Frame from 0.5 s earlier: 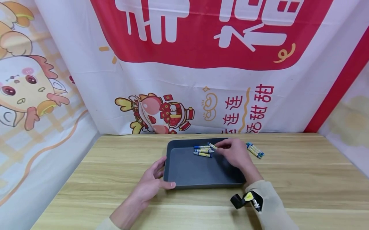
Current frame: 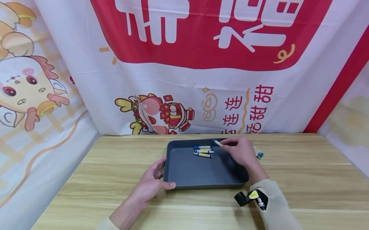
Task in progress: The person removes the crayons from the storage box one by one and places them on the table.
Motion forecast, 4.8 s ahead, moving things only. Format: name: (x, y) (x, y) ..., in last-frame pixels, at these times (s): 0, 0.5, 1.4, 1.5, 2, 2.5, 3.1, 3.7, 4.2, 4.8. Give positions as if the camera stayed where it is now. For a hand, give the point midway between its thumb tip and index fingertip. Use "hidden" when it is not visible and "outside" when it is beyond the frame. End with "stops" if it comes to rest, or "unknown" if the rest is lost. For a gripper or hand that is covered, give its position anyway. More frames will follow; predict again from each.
dark blue crayon with yellow wrapper: (219, 143) (227, 139) (241, 137) (243, 137) (249, 137) (253, 142) (256, 146) (257, 147) (258, 148) (260, 149)
right hand: (218, 144) (227, 140) (240, 137) (241, 137) (248, 138) (253, 142) (256, 145) (257, 146) (258, 147) (257, 141)

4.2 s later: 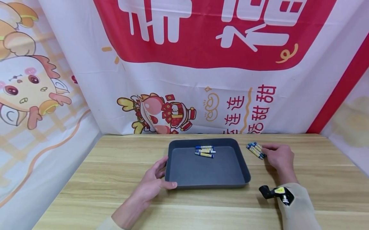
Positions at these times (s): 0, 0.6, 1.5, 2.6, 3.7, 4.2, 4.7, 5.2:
right hand: (260, 147) (259, 141) (238, 133) (214, 142) (206, 154) (205, 158) (206, 155) (209, 151)

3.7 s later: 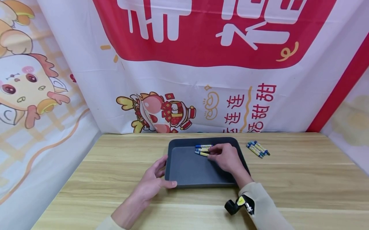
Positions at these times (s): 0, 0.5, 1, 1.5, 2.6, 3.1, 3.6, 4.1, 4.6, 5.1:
blue crayon with yellow wrapper: (204, 154) (203, 155) (205, 153) (208, 149) (220, 139) (229, 136) (239, 135) (248, 135) (256, 137) (262, 142)
right hand: (206, 153) (205, 157) (206, 154) (209, 150) (222, 140) (230, 138) (239, 136) (248, 137) (257, 139) (264, 143)

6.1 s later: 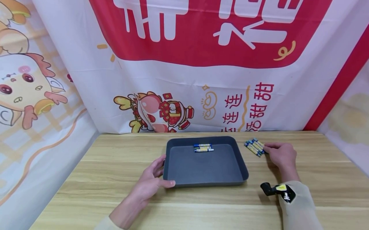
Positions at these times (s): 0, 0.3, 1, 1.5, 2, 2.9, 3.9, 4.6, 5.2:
right hand: (263, 145) (263, 141) (241, 132) (233, 132) (223, 136) (206, 144) (205, 150) (205, 152) (203, 154)

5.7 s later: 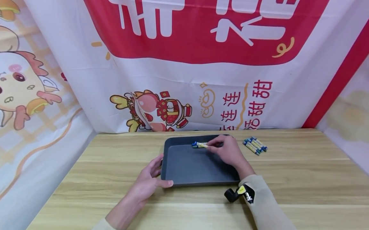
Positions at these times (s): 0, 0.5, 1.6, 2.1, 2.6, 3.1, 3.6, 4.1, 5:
white crayon with yellow wrapper: (204, 146) (208, 137) (226, 129) (238, 127) (253, 128) (261, 133) (262, 139) (261, 141) (262, 143)
right hand: (204, 146) (208, 139) (227, 130) (239, 128) (253, 129) (261, 134) (263, 139) (264, 141) (262, 135)

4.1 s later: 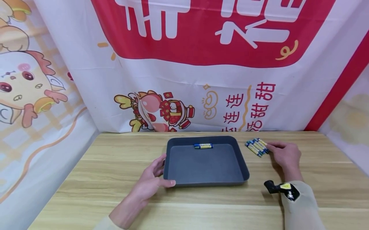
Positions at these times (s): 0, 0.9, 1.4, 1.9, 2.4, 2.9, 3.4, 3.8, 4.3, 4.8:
right hand: (266, 143) (265, 137) (247, 129) (230, 132) (217, 136) (206, 142) (207, 146) (206, 149) (205, 150) (205, 147)

